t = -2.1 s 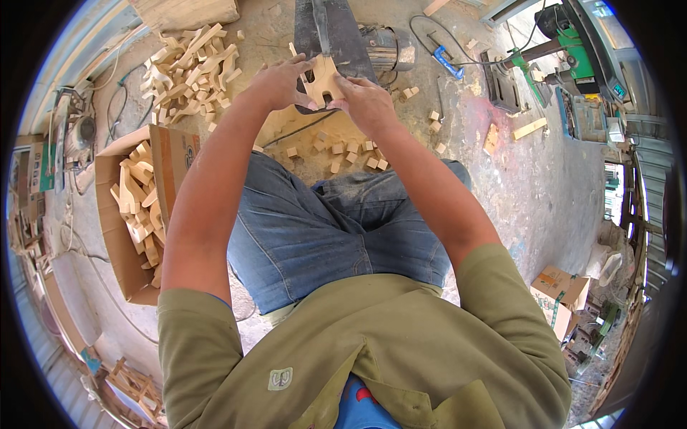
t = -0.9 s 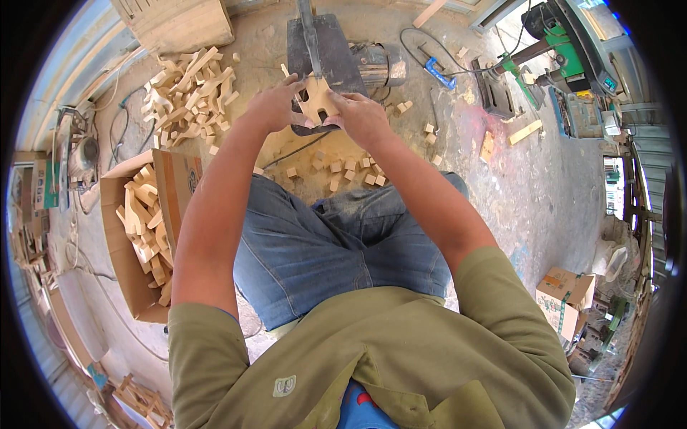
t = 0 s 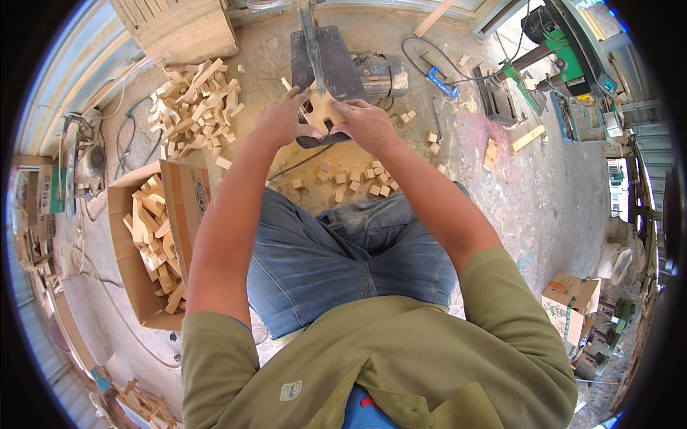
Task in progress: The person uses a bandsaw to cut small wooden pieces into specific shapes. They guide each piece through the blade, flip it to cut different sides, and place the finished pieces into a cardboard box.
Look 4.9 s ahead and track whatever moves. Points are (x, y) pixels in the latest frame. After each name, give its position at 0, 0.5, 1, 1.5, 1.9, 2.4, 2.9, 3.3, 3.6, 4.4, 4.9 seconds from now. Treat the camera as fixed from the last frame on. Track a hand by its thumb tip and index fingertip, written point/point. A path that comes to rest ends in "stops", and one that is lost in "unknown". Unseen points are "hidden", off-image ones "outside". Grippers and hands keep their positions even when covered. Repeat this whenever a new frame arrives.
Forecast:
left hand: (317, 137)/(306, 90) (325, 135)/(304, 91) (329, 133)/(305, 89) (320, 123)/(311, 91) (314, 116)/(310, 92) (313, 114)/(310, 91) stops
right hand: (333, 130)/(335, 103) (338, 126)/(333, 97) (340, 123)/(339, 100) (320, 126)/(348, 101) (323, 122)/(350, 100) (325, 121)/(350, 96) unknown

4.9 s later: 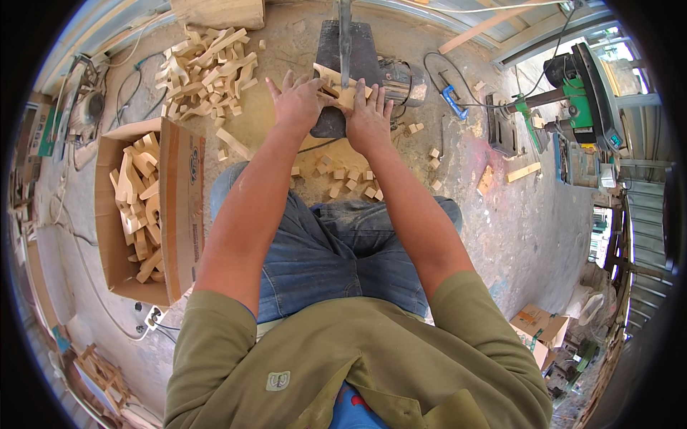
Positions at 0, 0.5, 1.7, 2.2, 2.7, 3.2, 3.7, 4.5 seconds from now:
left hand: (330, 101)/(323, 80) (329, 98)/(324, 78) (338, 108)/(322, 84) (359, 112)/(321, 90) (356, 111)/(320, 90) stops
right hand: (344, 107)/(365, 81) (344, 106)/(366, 81) (342, 108)/(367, 84) (363, 114)/(359, 81) (359, 110)/(358, 82) (363, 106)/(356, 79) (360, 106)/(358, 79) (357, 107)/(360, 80)

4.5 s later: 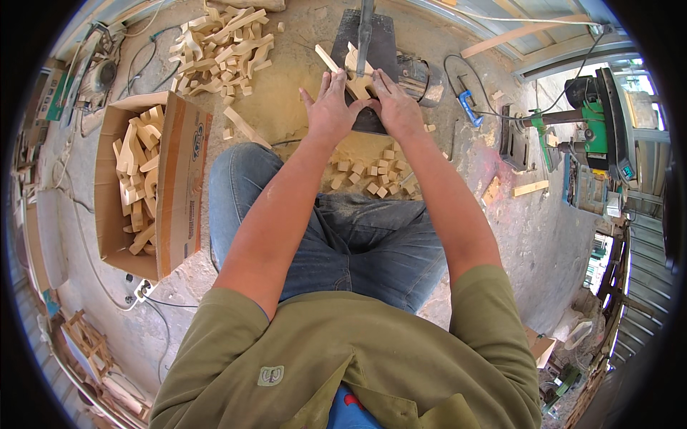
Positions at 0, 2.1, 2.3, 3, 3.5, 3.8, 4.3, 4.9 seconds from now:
left hand: (368, 101)/(340, 72) (363, 100)/(347, 62) (364, 99)/(347, 62) (358, 97)/(348, 62) (357, 100)/(347, 70) (357, 96)/(346, 71) (356, 97)/(346, 70) (341, 99)/(346, 66)

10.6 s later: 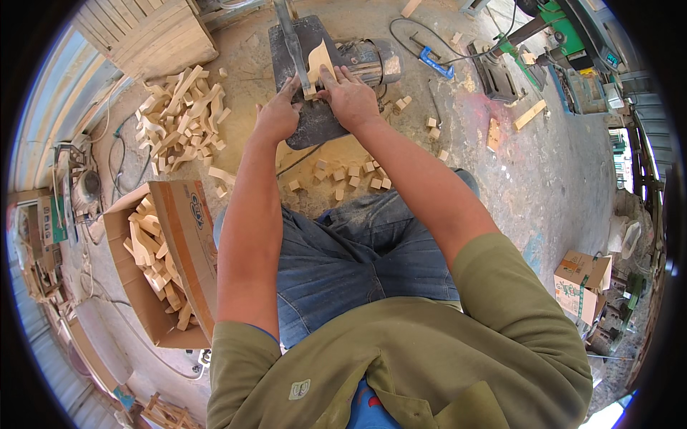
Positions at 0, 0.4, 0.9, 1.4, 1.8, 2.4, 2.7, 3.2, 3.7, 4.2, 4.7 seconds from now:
notched wooden workpiece: (315, 79) (314, 77) (321, 75) (321, 75) (321, 75) (340, 85) (374, 91) (330, 62) (153, 213) stops
curved wooden offcut: hidden hidden (317, 53) (317, 53) (317, 53) (317, 53) (317, 53) (317, 53) (317, 53) (329, 63) (356, 40)
left hand: (299, 104)/(292, 78) (303, 101)/(291, 73) (259, 160)/(235, 134) (274, 165)/(256, 146) (276, 161)/(259, 145) (279, 154)/(262, 142) (283, 151)/(265, 138) (291, 148)/(274, 139) (285, 152)/(267, 138) stops
right hand: (318, 90)/(325, 65) (316, 87)/(324, 63) (385, 102)/(398, 97) (373, 113)/(378, 109) (356, 59)/(357, 50) (345, 80)/(344, 64) (376, 91)/(392, 66) (340, 63)/(374, 35) (356, 50)/(365, 34) (348, 63)/(352, 52) (359, 54)/(369, 51)

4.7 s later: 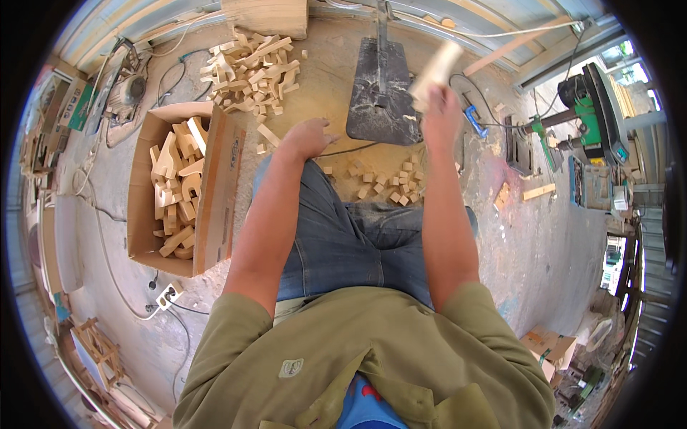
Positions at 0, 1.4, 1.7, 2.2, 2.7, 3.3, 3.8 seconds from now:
left hand: (338, 137)/(324, 123) (347, 185)/(338, 169) (361, 198)/(357, 167) (298, 192)/(304, 191) (302, 207)/(297, 202) (300, 202)/(292, 194) (303, 194)/(293, 184)
right hand: (430, 86)/(435, 88) (486, 196)/(494, 198) (486, 228)/(464, 227) (496, 227)/(473, 214) unknown

